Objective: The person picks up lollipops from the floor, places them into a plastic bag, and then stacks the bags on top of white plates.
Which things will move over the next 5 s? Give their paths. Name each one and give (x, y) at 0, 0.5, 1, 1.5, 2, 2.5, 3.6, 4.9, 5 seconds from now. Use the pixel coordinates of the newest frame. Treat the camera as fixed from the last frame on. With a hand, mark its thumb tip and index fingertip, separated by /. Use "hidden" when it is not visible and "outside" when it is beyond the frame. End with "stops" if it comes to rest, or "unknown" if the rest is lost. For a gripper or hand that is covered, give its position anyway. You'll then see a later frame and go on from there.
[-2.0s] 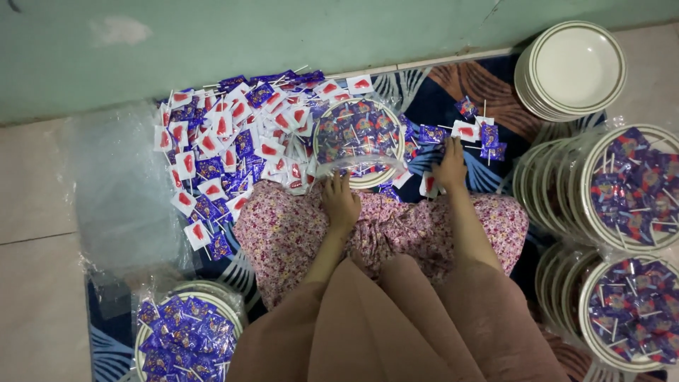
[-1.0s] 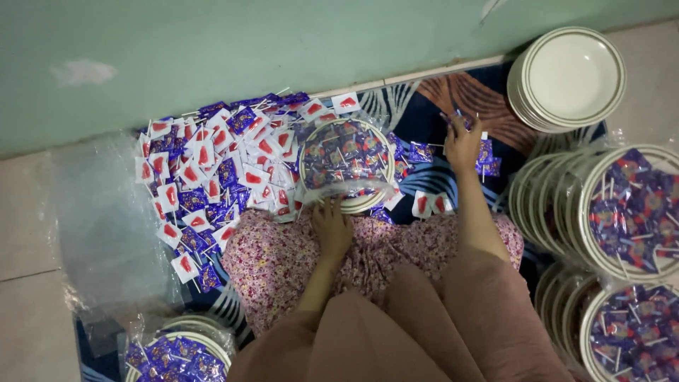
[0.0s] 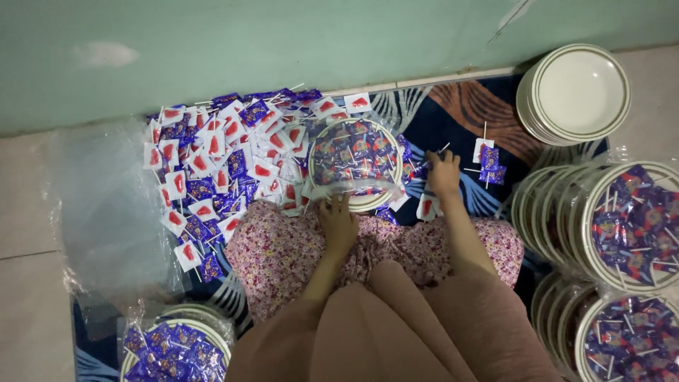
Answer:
white plate filled with lollipops: (355, 163) (355, 163) (355, 163) (355, 163) (355, 163) (355, 163) (355, 163) (327, 168) (324, 161)
clear plastic bag: (355, 158) (356, 155) (357, 158) (358, 159) (356, 160) (357, 158) (358, 155) (327, 163) (324, 157)
bunch of purple-wrapped lollipops: (435, 159) (454, 167) (371, 216) (370, 195) (365, 195) hidden hidden hidden hidden
bunch of blue and purple lollipops: hidden hidden (440, 157) (440, 157) (440, 157) (441, 155) (408, 173) (401, 196) (412, 198)
left hand: (351, 216)/(348, 194) (353, 216)/(348, 193) (357, 219)/(348, 195) (357, 218)/(354, 196) (361, 220)/(357, 199) (356, 220)/(356, 197) (357, 219)/(358, 196) (311, 199)/(300, 198) (306, 195)/(296, 194)
right hand: (433, 168)/(428, 152) (457, 169)/(450, 155) (371, 221)/(366, 204) (364, 209)/(368, 190) (426, 182)/(424, 177) (435, 178)/(442, 153) (404, 166)/(405, 163) (400, 193)/(404, 190) (415, 195)/(418, 193)

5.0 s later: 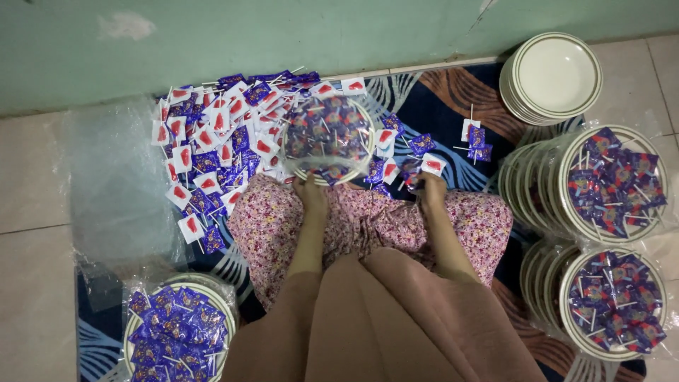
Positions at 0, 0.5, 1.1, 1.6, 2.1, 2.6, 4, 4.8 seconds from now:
white plate filled with lollipops: (329, 139) (326, 139) (344, 151) (344, 148) (379, 135) (395, 132) stops
clear plastic bag: (329, 136) (326, 135) (345, 147) (345, 144) (382, 133) (397, 128) (391, 120) (391, 120)
bunch of blue and purple lollipops: (411, 175) (399, 175) (396, 157) (396, 157) (448, 154) (477, 153) (433, 156) (396, 173)
left hand: (312, 171)/(302, 171) (312, 174)/(301, 175) (325, 181)/(310, 181) (328, 174)/(315, 174) (367, 151)/(350, 152) (391, 163)/(377, 156) (381, 218)/(361, 201) (389, 189)/(389, 163)
right hand: (413, 174)/(416, 172) (405, 176)/(409, 176) (400, 155)/(400, 153) (396, 151)/(399, 150) (454, 156)/(459, 151) (480, 162)/(485, 158) (448, 161)/(452, 155) (401, 166)/(402, 158)

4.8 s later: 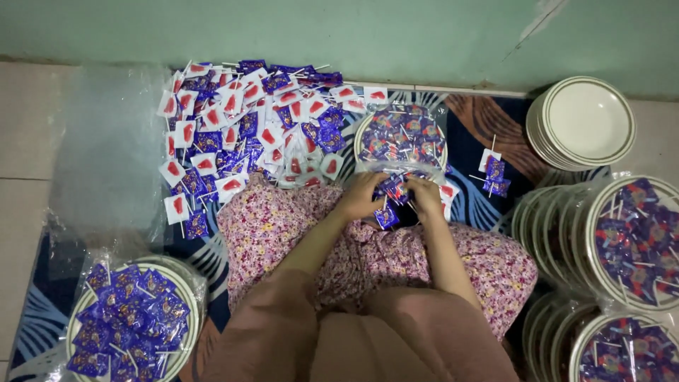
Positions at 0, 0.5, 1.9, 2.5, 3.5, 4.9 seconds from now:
bunch of blue and purple lollipops: (394, 188) (397, 180) (403, 181) (392, 174) (392, 172) hidden
left hand: (384, 202)/(389, 176) (381, 195)/(383, 183) (373, 180)/(375, 170) (377, 190)/(387, 177) (374, 187)/(376, 171) (362, 175)/(355, 165)
right hand: (401, 183)/(403, 175) (406, 179)/(408, 172) (410, 182)/(412, 173) (404, 174)/(407, 165) (404, 181)/(406, 173) (412, 189)/(433, 175)

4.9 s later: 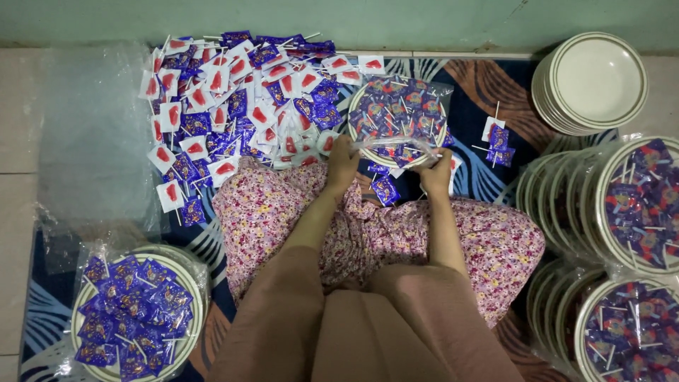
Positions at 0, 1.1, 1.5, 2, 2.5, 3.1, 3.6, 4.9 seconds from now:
left hand: (361, 153)/(353, 142) (346, 155)/(341, 141) (347, 156)/(343, 156) (351, 148)/(352, 143) (357, 154)/(353, 145) (346, 160)/(343, 155) (360, 167)/(353, 155) (339, 168)/(339, 163)
right hand: (413, 164)/(434, 149) (421, 165)/(426, 157) (417, 171)/(422, 171) (443, 160)/(441, 159) (440, 159)/(441, 153) (442, 165)/(442, 166) (446, 175)/(445, 173) (440, 175)/(443, 175)

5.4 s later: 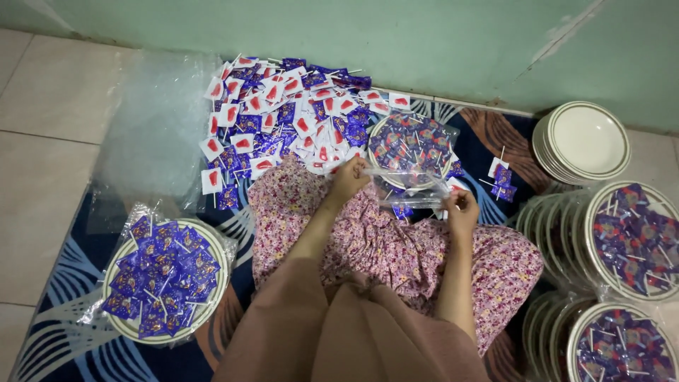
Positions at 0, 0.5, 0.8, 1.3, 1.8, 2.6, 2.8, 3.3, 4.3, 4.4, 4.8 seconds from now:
white plate filled with lollipops: (410, 152) (410, 152) (410, 152) (411, 150) (409, 155) (413, 157) (414, 152) (420, 147) (400, 153) (393, 154) (377, 140)
clear plastic bag: (410, 157) (412, 160) (410, 163) (409, 163) (408, 166) (411, 168) (413, 163) (418, 160) (403, 158) (395, 158) (378, 143)
left hand: (370, 181)/(370, 168) (368, 188)/(369, 181) (348, 199)/(351, 195) (388, 182)/(382, 171) (378, 163)/(359, 160) (385, 162)/(372, 160) (390, 159)/(376, 153) (383, 161)/(373, 152) (371, 152)/(383, 155) (355, 151)/(372, 157) (335, 146)/(353, 143)
right hand: (449, 198)/(451, 194) (454, 201)/(457, 198) (453, 225)/(451, 224) (428, 191)/(430, 197) (429, 195)/(432, 196) (432, 195)/(439, 189) (441, 181)/(440, 183) (436, 173)/(446, 173) (417, 185)/(424, 183) (412, 190)/(417, 180) (393, 217)/(395, 202)

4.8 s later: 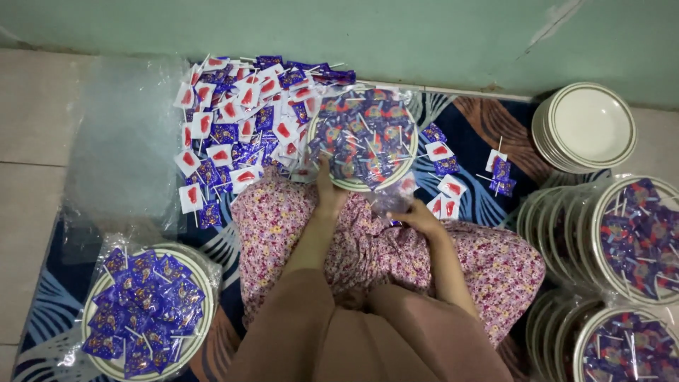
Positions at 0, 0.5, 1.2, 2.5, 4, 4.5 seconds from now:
white plate filled with lollipops: (363, 140) (392, 156) (369, 144) outside outside hidden
clear plastic bag: (364, 144) (392, 154) (370, 141) outside outside hidden
left hand: (318, 151)/(338, 145) (349, 151)/(363, 148) (325, 154)/(342, 149) (615, 314)/(621, 285) (388, 134)/(394, 127) (152, 182)/(162, 171)
right hand: (384, 221)/(386, 205) (433, 180)/(422, 176) (422, 184)/(406, 196) outside (649, 377)/(663, 374) (401, 174)/(399, 161)

